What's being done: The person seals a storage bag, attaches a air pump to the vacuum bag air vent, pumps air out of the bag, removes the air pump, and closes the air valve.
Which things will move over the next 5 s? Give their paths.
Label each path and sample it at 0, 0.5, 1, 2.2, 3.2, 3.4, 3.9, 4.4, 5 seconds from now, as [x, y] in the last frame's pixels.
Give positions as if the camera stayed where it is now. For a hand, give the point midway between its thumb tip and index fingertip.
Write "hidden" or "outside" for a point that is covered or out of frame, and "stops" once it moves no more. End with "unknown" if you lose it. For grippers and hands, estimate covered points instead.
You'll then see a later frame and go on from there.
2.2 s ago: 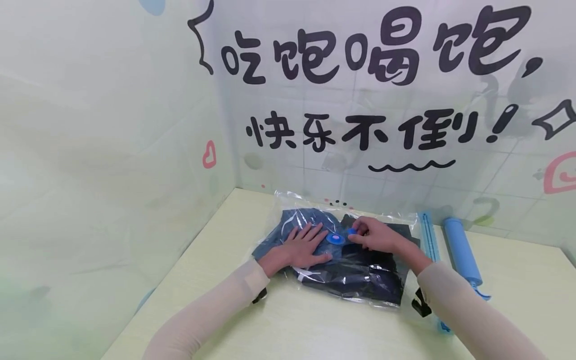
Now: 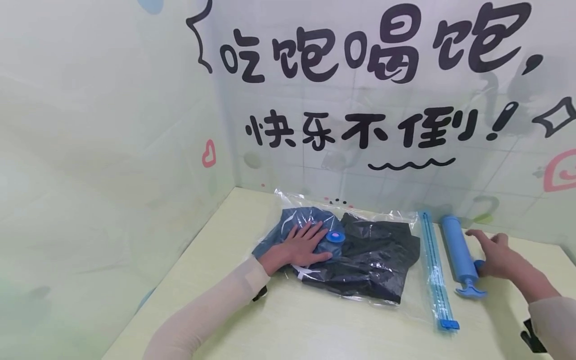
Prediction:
blue hand air pump: [460, 254] [453, 252] [452, 252] [410, 194] [343, 202] stops

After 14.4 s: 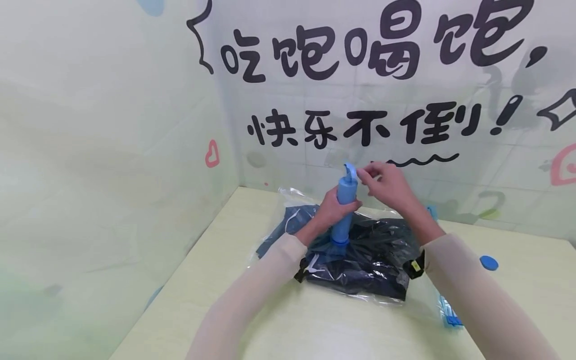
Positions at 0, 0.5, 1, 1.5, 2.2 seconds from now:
right hand: [349, 175] [335, 166] [340, 169] [338, 170] [339, 176]

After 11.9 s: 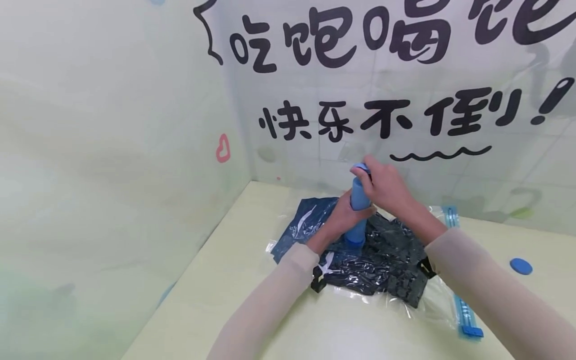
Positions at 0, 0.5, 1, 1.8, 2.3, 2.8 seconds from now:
left hand: [364, 195] [363, 193] [351, 220] [341, 237] stops
right hand: [351, 174] [350, 179] [350, 181] [352, 183] [352, 184] [347, 185]

